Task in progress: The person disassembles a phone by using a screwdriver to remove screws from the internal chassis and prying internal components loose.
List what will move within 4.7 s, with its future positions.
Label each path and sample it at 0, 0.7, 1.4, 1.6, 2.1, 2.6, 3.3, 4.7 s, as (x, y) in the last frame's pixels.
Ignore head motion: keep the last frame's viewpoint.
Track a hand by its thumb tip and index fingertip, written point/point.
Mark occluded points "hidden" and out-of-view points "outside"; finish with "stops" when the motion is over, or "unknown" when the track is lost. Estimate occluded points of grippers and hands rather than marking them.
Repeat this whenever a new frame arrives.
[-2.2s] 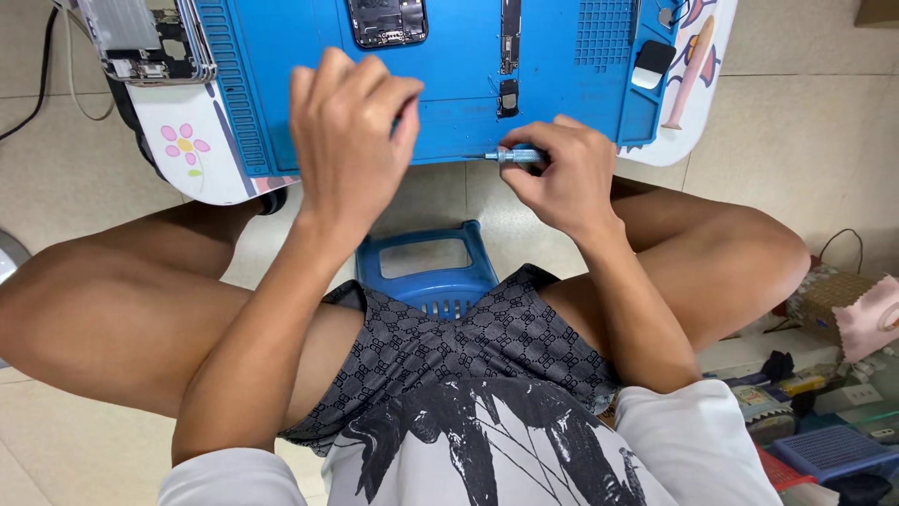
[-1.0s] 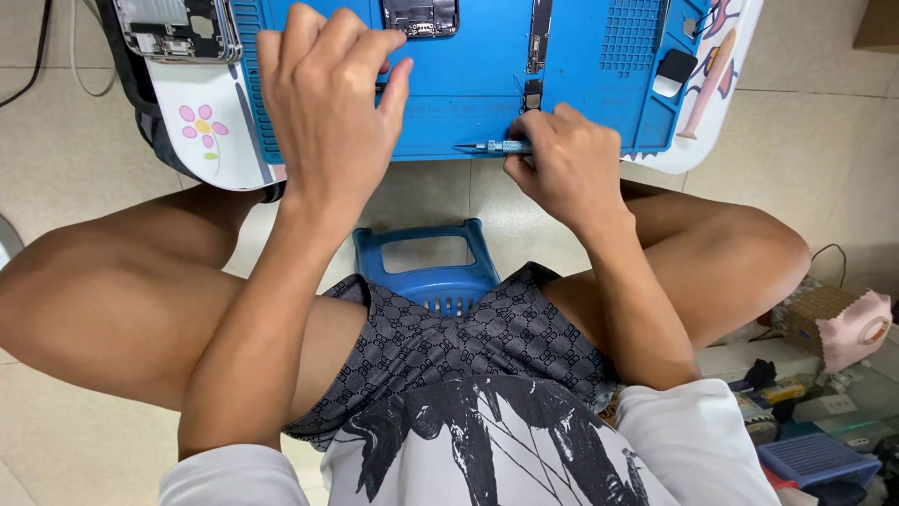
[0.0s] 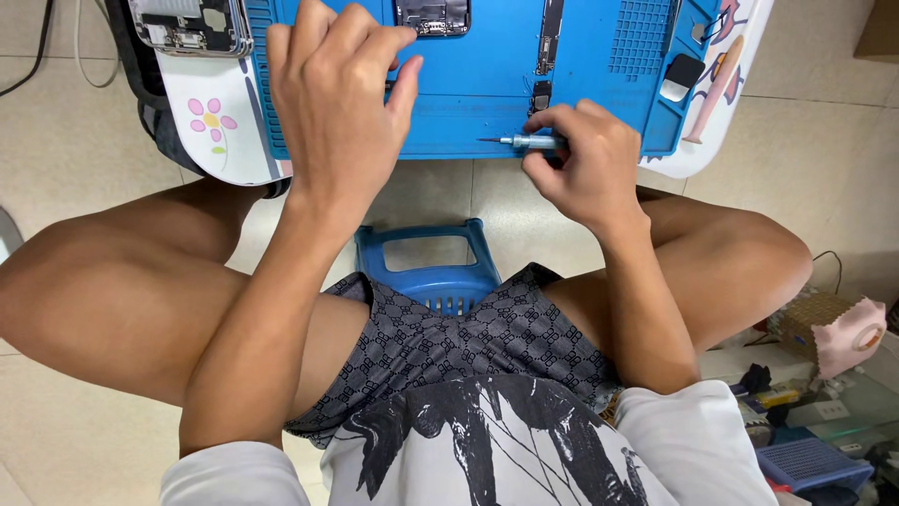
black phone chassis: (433, 11) (433, 11) (433, 11) (433, 11) (433, 11) outside (576, 118) (451, 184)
blue precision screwdriver: (534, 142) (519, 148) (529, 134) (559, 119) (572, 117) (576, 119) (696, 65) (540, 205)
left hand: (419, 52)/(409, 38) (419, 73)/(416, 48) (422, 58)/(414, 21) (430, 49)/(416, 4) (440, 26)/(422, 12) outside/(429, 6) (480, 148)/(464, 118) (425, 90)/(445, 34)
right hand: (540, 155)/(530, 133) (523, 160)/(506, 139) (527, 146)/(514, 127) (548, 130)/(539, 110) (559, 120)/(554, 108) (568, 119)/(560, 111) (661, 64)/(618, 61) (530, 225)/(515, 183)

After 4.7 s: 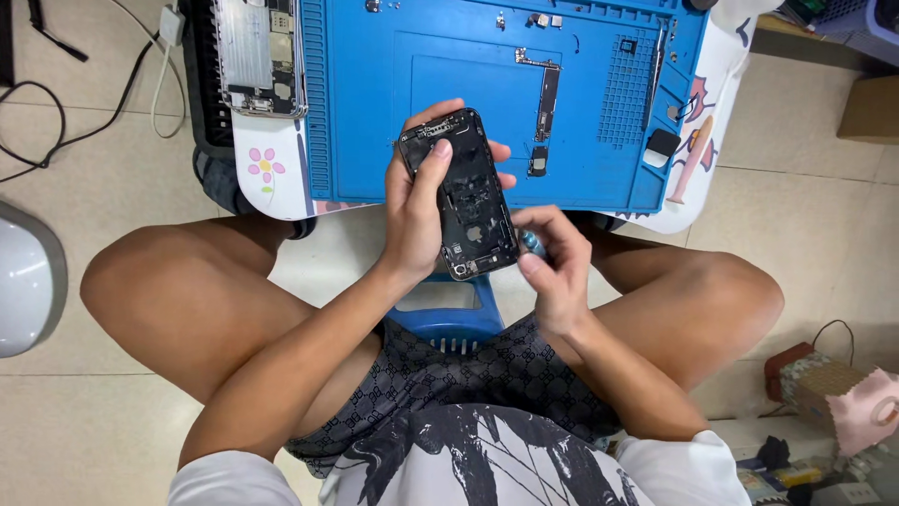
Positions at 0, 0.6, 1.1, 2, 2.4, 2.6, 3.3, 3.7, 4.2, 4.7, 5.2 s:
black phone chassis: (462, 194) (465, 204) (466, 202) (490, 209) stops
blue precision screwdriver: (532, 243) (524, 217) (525, 213) (516, 208) (517, 209) (517, 209) (517, 209) (518, 211) (515, 209) (517, 214) (512, 203)
left hand: (446, 142)/(462, 109) (451, 149)/(482, 126) (466, 163)/(477, 128) (488, 189)/(479, 147) (491, 189)/(481, 147) (491, 189)/(482, 147) (493, 189)/(483, 147) (493, 191)/(482, 147) (501, 203)/(478, 163) (506, 206)/(477, 164) (486, 195)/(465, 159)
right hand: (524, 256)/(512, 227) (534, 227)/(525, 225) (538, 223)/(528, 223) (517, 211)/(518, 203) (518, 211)/(519, 204) (516, 211)/(517, 204) (515, 212)/(518, 201) (519, 213)/(518, 199) (532, 217)/(514, 240) (515, 209)/(521, 209) (508, 205)/(523, 204)

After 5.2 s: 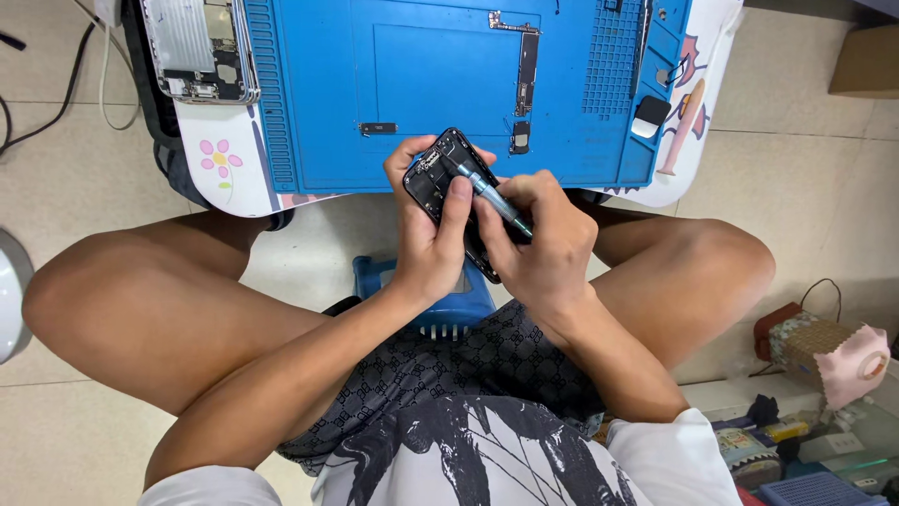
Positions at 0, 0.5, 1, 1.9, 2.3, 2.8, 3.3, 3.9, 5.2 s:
black phone chassis: (458, 204) (461, 208) (461, 207) (461, 207) (386, 150) (397, 201) (449, 235) (403, 255) (412, 250)
blue precision screwdriver: (487, 193) (494, 191) (491, 189) (496, 192) (553, 159) (530, 195) (533, 196) (531, 194) (565, 184)
left hand: (458, 184)/(434, 146) (466, 187)/(442, 146) (460, 184)/(439, 144) (461, 183)/(439, 143) (352, 98)/(352, 72) (406, 159)/(390, 118) (456, 217)/(452, 218) (463, 218)/(473, 185) (471, 217)/(479, 178)
right hand: (482, 195)/(499, 193) (483, 195)/(507, 189) (488, 191)/(493, 176) (493, 186)/(495, 178) (557, 162)/(559, 159) (524, 194)/(522, 194) (522, 195)/(525, 188) (522, 194)/(525, 186) (554, 183)/(558, 178)

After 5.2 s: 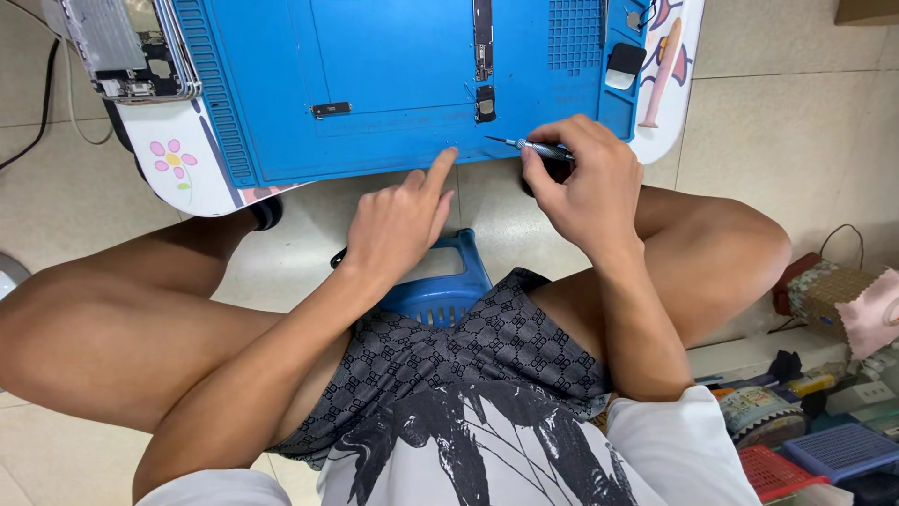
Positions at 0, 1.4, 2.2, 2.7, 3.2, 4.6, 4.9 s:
black phone chassis: (389, 235) (390, 235) (388, 236) (388, 236) (390, 237) (431, 219) (421, 221)
blue precision screwdriver: (538, 149) (529, 149) (530, 147) (528, 147) (529, 147) (526, 143) (520, 154)
left hand: (447, 194)/(451, 152) (449, 197)/(452, 159) (449, 196)/(450, 154) (449, 200)/(458, 157) (448, 199)/(445, 152) (450, 198)/(442, 154) (406, 139)/(428, 131)
right hand: (527, 149)/(530, 143) (518, 151)/(522, 142) (519, 148)/(523, 141) (518, 149)/(523, 141) (519, 147)/(522, 140) (519, 146)/(523, 139) (487, 171)/(485, 158)

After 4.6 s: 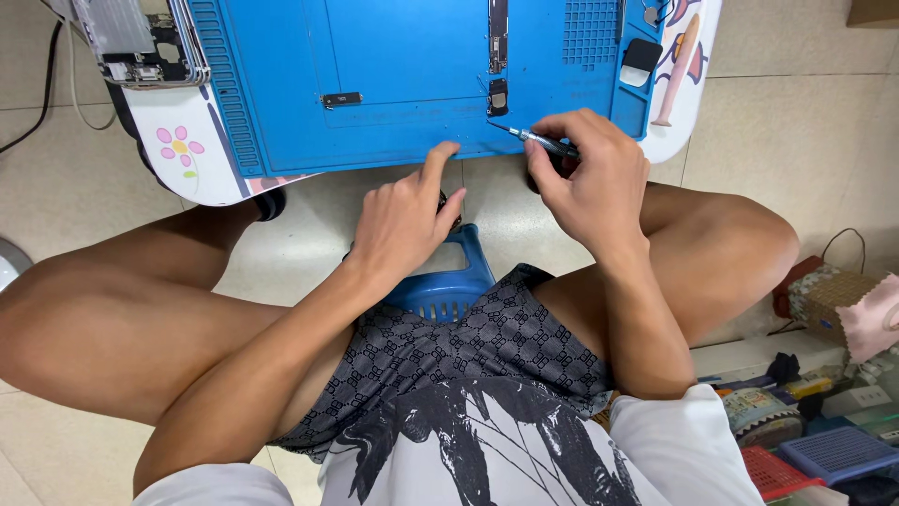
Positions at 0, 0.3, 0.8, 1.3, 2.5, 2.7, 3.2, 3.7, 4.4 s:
black phone chassis: (440, 214) (431, 216) (448, 182) (443, 176) (464, 152) stops
blue precision screwdriver: (538, 139) (532, 150) (495, 156) (524, 122) (461, 160) (462, 158) (459, 159) (467, 159) (465, 165)
left hand: (459, 193)/(452, 149) (418, 132)/(440, 124) (426, 144)/(417, 101) (409, 136)/(402, 97) (437, 143)/(425, 101) (435, 142)/(428, 99) (432, 145)/(424, 95) (432, 145)/(424, 93) (425, 148)/(417, 100)
right hand: (530, 142)/(534, 135) (497, 166)/(496, 153) (464, 163)/(477, 182) (532, 133)/(530, 119) (468, 171)/(469, 150) (469, 170)/(468, 154) (467, 169)/(463, 154) (477, 170)/(473, 148) (468, 180)/(484, 178)

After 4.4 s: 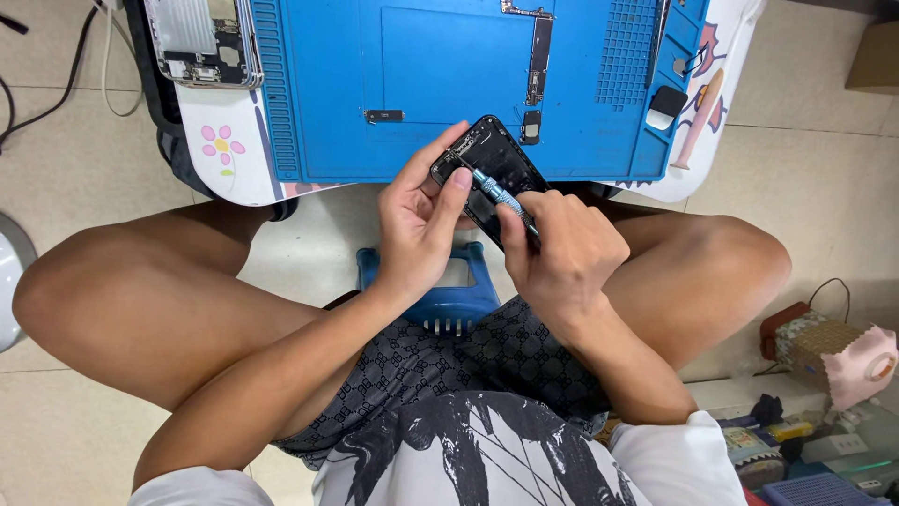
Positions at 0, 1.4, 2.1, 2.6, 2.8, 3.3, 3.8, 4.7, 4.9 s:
left hand: (458, 172)/(455, 126) (456, 174)/(451, 131) (455, 181)/(454, 139) stops
right hand: (499, 207)/(513, 207) (496, 199)/(518, 178) (501, 195)/(509, 188) (501, 200)/(511, 195) (494, 200)/(503, 191) stops

